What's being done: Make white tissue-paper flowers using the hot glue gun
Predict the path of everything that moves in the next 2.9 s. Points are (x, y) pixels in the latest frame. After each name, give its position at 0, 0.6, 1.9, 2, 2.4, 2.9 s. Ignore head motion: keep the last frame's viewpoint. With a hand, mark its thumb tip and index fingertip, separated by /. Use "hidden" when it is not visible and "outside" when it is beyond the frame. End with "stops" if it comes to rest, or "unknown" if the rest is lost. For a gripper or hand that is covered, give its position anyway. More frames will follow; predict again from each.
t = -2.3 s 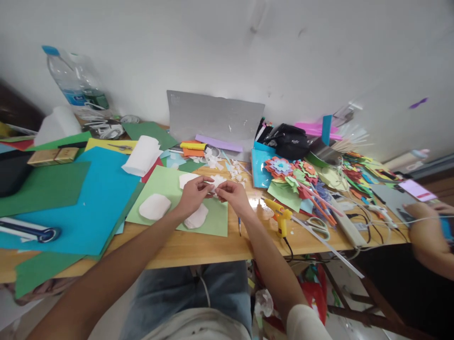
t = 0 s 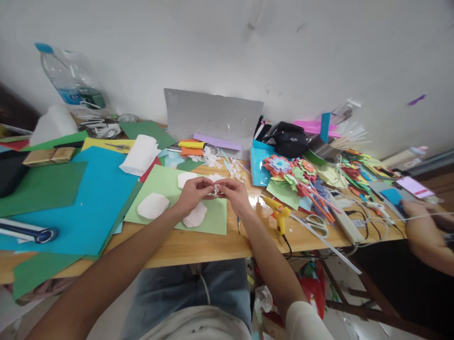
small folded white tissue piece: (216, 189) (216, 185) (207, 183) (207, 184) (202, 182) (203, 182)
clump of white tissue scraps: (233, 169) (233, 169) (233, 169) (238, 173) (226, 160) (219, 157)
left hand: (217, 187)/(214, 186) (215, 184)/(213, 185) (210, 179)/(209, 180) (209, 179)/(208, 180) (205, 176)/(206, 178) (205, 176)/(206, 178)
right hand: (218, 186)/(215, 184) (220, 184)/(218, 187) (243, 168)/(242, 167) (243, 170)/(244, 169) (228, 160)/(226, 161) (226, 161)/(223, 162)

